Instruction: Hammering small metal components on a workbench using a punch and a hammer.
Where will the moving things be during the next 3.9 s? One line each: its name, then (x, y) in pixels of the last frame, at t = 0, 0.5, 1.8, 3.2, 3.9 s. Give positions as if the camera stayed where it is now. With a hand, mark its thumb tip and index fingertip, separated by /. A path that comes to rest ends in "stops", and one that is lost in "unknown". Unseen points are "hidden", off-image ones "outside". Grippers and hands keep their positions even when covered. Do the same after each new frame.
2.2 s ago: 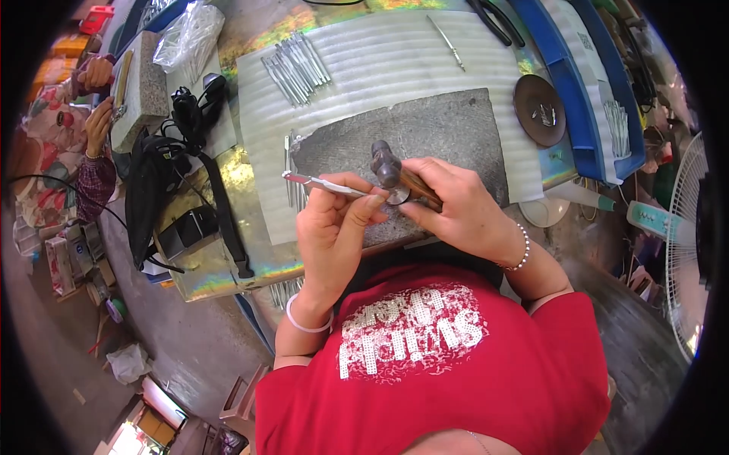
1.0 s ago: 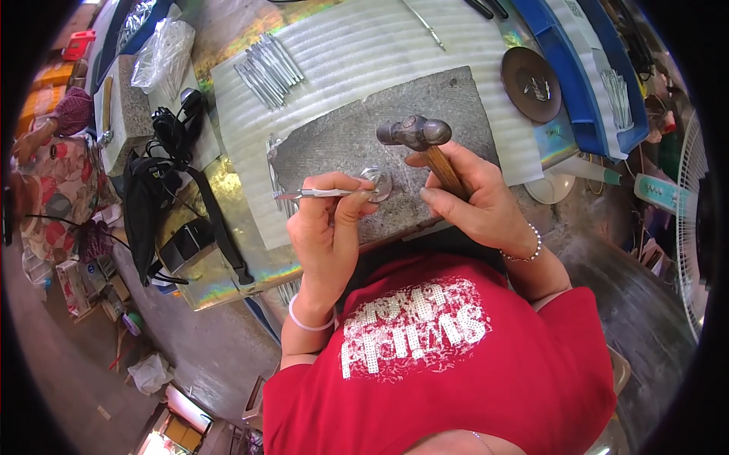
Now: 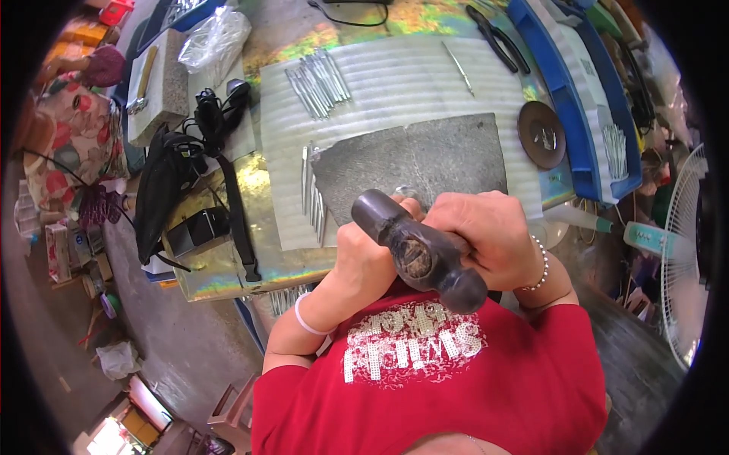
ball-peen hammer with wooden handle: (433, 248) (504, 240) (483, 188) (451, 170) (451, 170)
slender silver metal compass leg: (406, 225) (418, 219) (334, 196) (394, 210) (413, 225)
slender silver metal compass leg with needle tip: (458, 67) (458, 67) (458, 67) (462, 207) (422, 224)
left hand: (415, 234)/(417, 215) (402, 221)/(412, 210) (378, 210)/(385, 206) (395, 218)/(399, 191) (413, 246)/(409, 236)
right hand: (430, 257)/(423, 236) (503, 273)/(497, 223) (499, 223)/(493, 177) (467, 182)/(457, 179) (416, 237)/(419, 222)

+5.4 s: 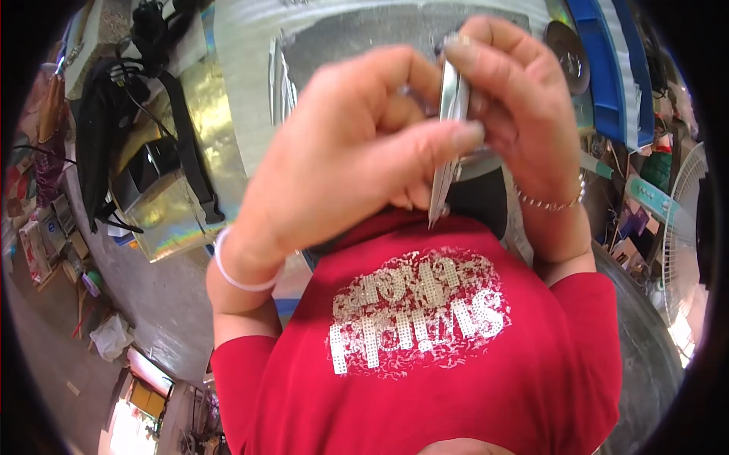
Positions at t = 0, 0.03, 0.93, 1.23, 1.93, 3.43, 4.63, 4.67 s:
slender silver metal compass leg: (443, 139) (443, 135) (452, 197) (466, 232) (501, 226) (492, 224) (409, 231) (410, 229)
slender silver metal compass leg with needle tip: (456, 139) (455, 136) (466, 204) (479, 245) (512, 236) (504, 236) (413, 246) (413, 244)
left hand: (462, 130)/(445, 110) (469, 123)/(451, 102) (482, 183)/(455, 174) (494, 232)/(469, 216) (533, 228)/(498, 217) (523, 214)/(490, 215) (420, 210)/(409, 212) (423, 209)/(412, 211)
right hand: (455, 41)/(459, 65) (456, 31)/(459, 55) (480, 114)/(481, 130) (500, 163)/(491, 177) (542, 154)/(533, 169) (537, 146)/(529, 164) (445, 144)/(442, 164) (449, 143)/(446, 162)

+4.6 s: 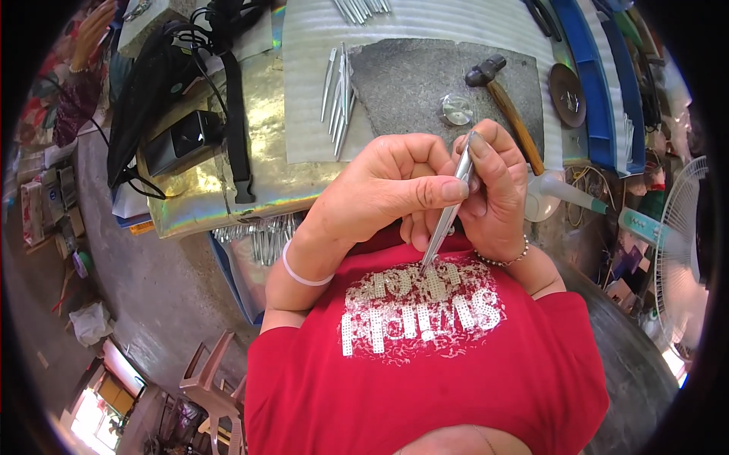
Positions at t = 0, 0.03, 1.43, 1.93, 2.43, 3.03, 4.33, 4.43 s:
slender silver metal compass leg: (449, 199) (449, 197) (478, 172) (493, 165) (506, 158) (516, 156) (488, 159) (479, 159)
slender silver metal compass leg with needle tip: (457, 201) (458, 199) (483, 178) (492, 168) (506, 166) (515, 164) (493, 164) (485, 163)
left hand: (461, 178)/(448, 187) (463, 177)/(450, 186) (497, 160)/(479, 162) unknown
right hand: (477, 138)/(473, 154) (481, 137)/(476, 152) (516, 120)/(506, 132) (521, 111)/(514, 125) (535, 117)/(529, 125) (548, 120)/(538, 130) (516, 112)/(513, 125) (503, 108)/(501, 122)

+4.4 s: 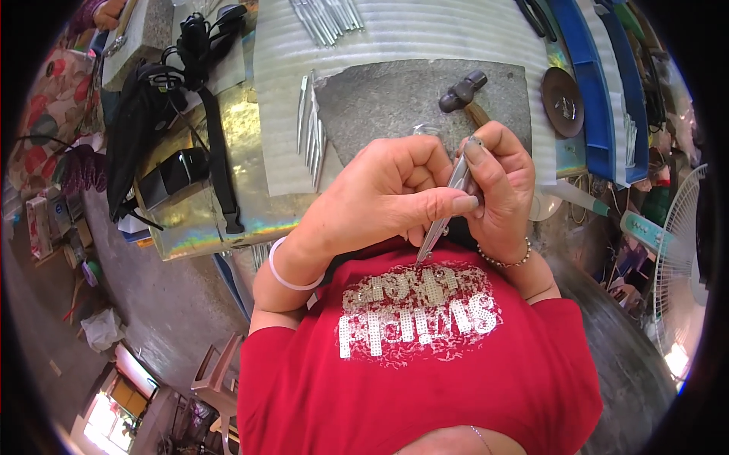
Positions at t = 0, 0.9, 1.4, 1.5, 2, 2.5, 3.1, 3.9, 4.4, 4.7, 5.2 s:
slender silver metal compass leg: (444, 202) (438, 182) (473, 201) (474, 203) (389, 241) (366, 251) (368, 243) (370, 234) (370, 219) (364, 207) (378, 202)
slender silver metal compass leg with needle tip: (452, 205) (447, 183) (478, 202) (479, 204) (400, 240) (379, 245) (381, 239) (383, 225) (500, 20) (484, 36) (484, 25)
left hand: (468, 201)/(443, 195) (459, 182)/(437, 177) (492, 208)/(472, 196) (492, 211)/(471, 198) (404, 248)/(394, 233) (372, 249)/(367, 238) (375, 248)/(371, 237) (374, 223)/(371, 215) (382, 240)/(376, 207) (376, 225)/(370, 193) (390, 223)/(382, 187)
right hand: (474, 143)/(473, 157) (454, 115)/(457, 128) (486, 140)/(487, 156) (485, 143)/(486, 158) (386, 185)/(392, 194) (353, 191)/(364, 202) (359, 181)/(369, 188) (369, 158)/(377, 171) outside (468, 5)/(473, 5) (495, 25)/(501, 16)

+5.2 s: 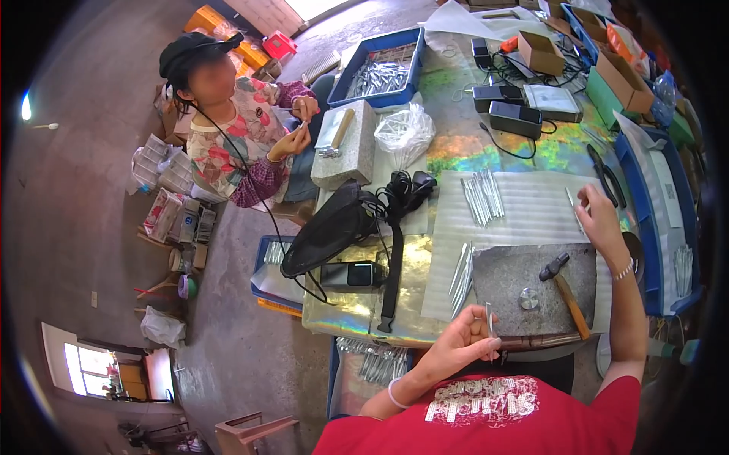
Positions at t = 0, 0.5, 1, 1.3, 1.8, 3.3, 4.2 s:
ball-peen hammer with wooden handle: (566, 292) (561, 286) (570, 284) (576, 278) (559, 304) (538, 299) (550, 295)
slender silver metal compass leg: (491, 328) (497, 318) (490, 314) (492, 305) (493, 307) (479, 298) (489, 299)
left hand: (495, 341)/(495, 320) (500, 334)/(502, 323) (497, 326)/(498, 318) (501, 318)/(501, 306) (505, 317)/(502, 307) (497, 303)/(489, 295) (504, 307)/(498, 296)
right hand: (579, 208)/(583, 200) (566, 299)/(575, 274) (570, 296)/(570, 283) (569, 286)/(569, 275) (546, 321)/(546, 311) (533, 315)/(534, 293) (541, 308)/(543, 297)

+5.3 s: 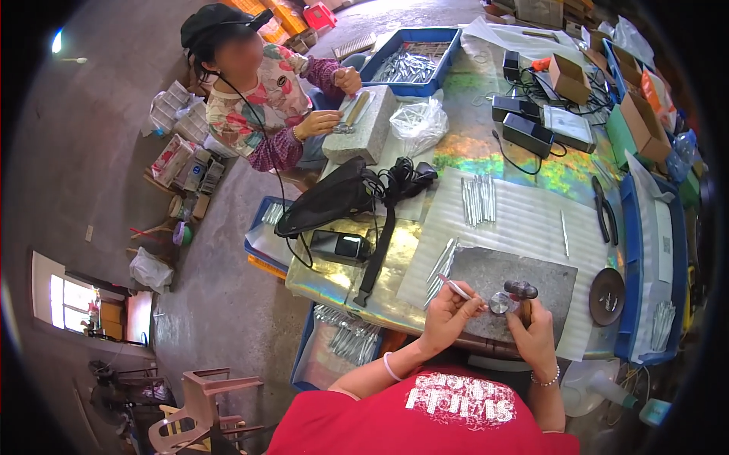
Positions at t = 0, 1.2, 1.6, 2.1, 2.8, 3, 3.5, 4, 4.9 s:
ball-peen hammer with wooden handle: (525, 305) (529, 304) (538, 305) (542, 313) (512, 300) (510, 301) (555, 301) (519, 303) (514, 298)
slender silver metal compass leg: (459, 291) (462, 298) (463, 296) (467, 306) (466, 301) (466, 303) (455, 302) stops
left hand: (475, 302)/(471, 294) (474, 308)/(473, 299) (476, 308)/(475, 299) (478, 316)/(475, 305) (478, 314)/(480, 304) (476, 316)/(479, 307) (469, 315)/(471, 308) stops
right hand: (512, 314)/(516, 295) (517, 312)/(516, 299) (522, 313)/(523, 300) (524, 323)/(526, 311) (499, 317)/(507, 292) (498, 317)/(507, 292) (547, 312)/(549, 290) (503, 321)/(512, 299) (500, 320)/(508, 297)

